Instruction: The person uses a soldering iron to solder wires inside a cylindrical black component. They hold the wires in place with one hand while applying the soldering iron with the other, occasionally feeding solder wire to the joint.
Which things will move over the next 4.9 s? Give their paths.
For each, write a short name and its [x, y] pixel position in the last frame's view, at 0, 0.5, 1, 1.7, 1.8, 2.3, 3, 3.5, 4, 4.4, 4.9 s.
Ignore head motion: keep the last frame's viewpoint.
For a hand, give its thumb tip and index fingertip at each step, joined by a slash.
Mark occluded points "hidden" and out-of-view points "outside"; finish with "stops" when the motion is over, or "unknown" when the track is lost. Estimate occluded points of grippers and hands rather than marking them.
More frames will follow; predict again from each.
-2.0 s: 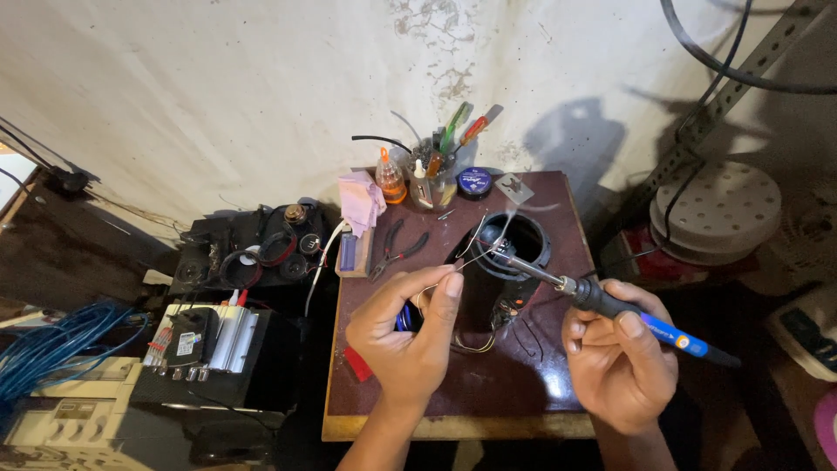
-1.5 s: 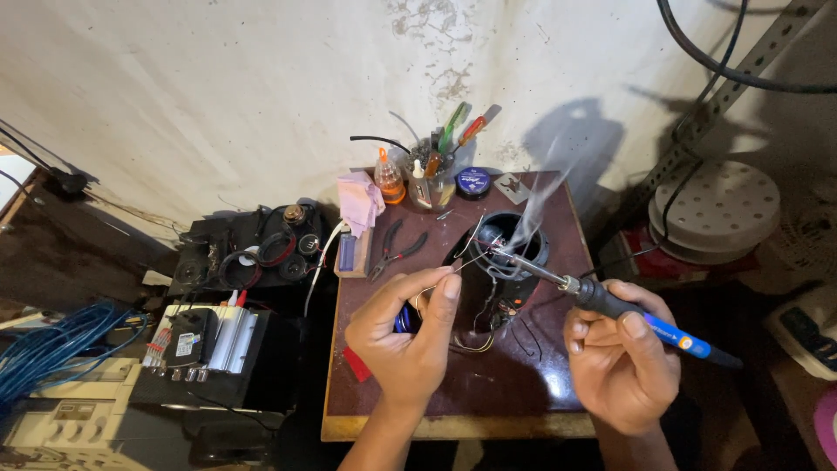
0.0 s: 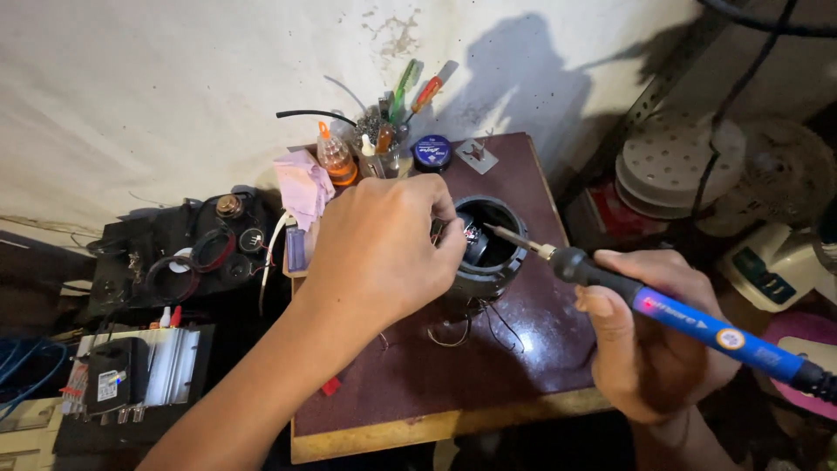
blue and black soldering iron: [641, 298] [614, 307] [601, 302] [597, 299] [597, 299] [598, 300] [595, 299] [593, 298] [594, 299] [601, 298] [593, 300]
left hand: [455, 226]/[445, 227] [450, 227]/[450, 234] [453, 226]/[443, 238] [455, 227]/[450, 235] [455, 227]/[446, 238] [456, 226]/[443, 239] [456, 226]/[440, 243] [454, 225]/[435, 245] [454, 227]/[441, 242] [456, 226]/[444, 240] [456, 225]/[437, 247]
right hand: [603, 292]/[617, 266] [564, 290]/[586, 286] [549, 287]/[568, 265] [548, 283]/[563, 263] [548, 286]/[562, 263] [547, 286]/[564, 263] [544, 286]/[559, 263] [545, 286]/[558, 262] [546, 286]/[556, 263] [549, 285]/[565, 262] [545, 289]/[556, 262]

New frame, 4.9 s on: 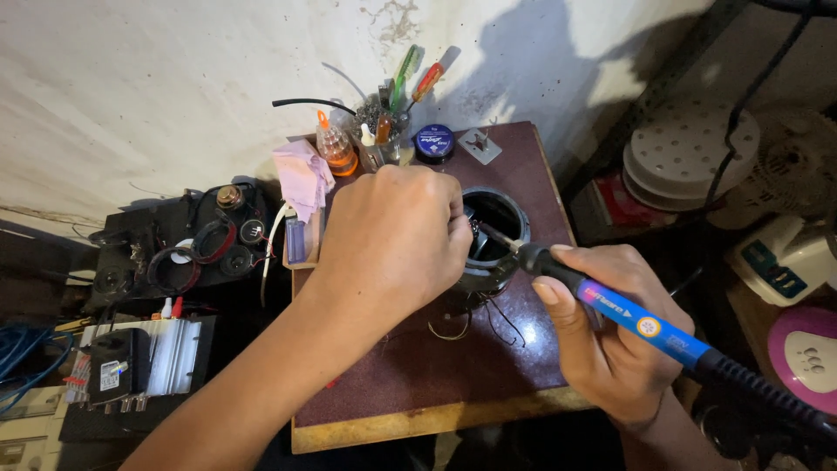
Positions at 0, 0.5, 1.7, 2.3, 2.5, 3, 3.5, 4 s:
blue and black soldering iron: [596, 296] [596, 295] [597, 295] [601, 298] [598, 298] [597, 297] [617, 304] [601, 297]
right hand: [546, 284]/[559, 256] [543, 283]/[558, 258] [547, 283]/[559, 256] [549, 282]/[563, 260] [545, 283]/[561, 257] [547, 284]/[561, 259] [564, 285]/[583, 272] [550, 281]/[567, 258]

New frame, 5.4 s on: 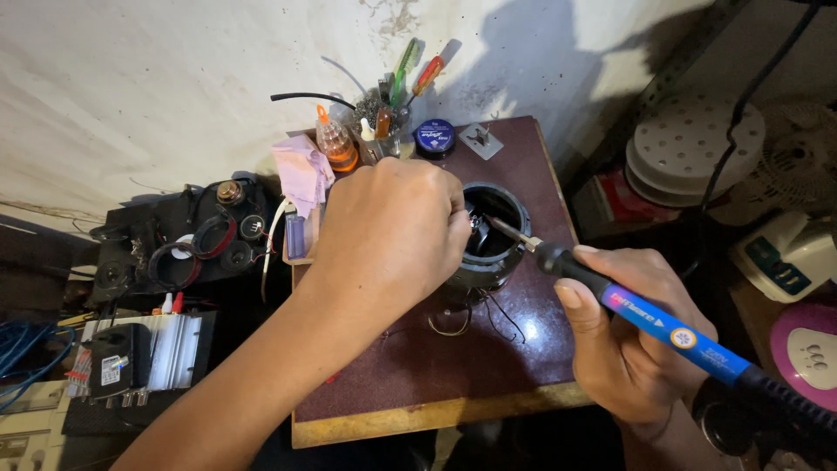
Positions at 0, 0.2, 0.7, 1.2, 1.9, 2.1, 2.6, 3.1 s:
blue and black soldering iron: [623, 302] [613, 299] [607, 290] [639, 287] [609, 280] stops
left hand: [452, 212]/[446, 229] [453, 211]/[445, 231] [456, 212]/[441, 232] [453, 212]/[431, 233] stops
right hand: [567, 283]/[592, 283] [559, 283]/[585, 280] [554, 271]/[570, 254] [593, 274]/[607, 255] [556, 266]/[578, 247] [552, 264]/[576, 247] stops

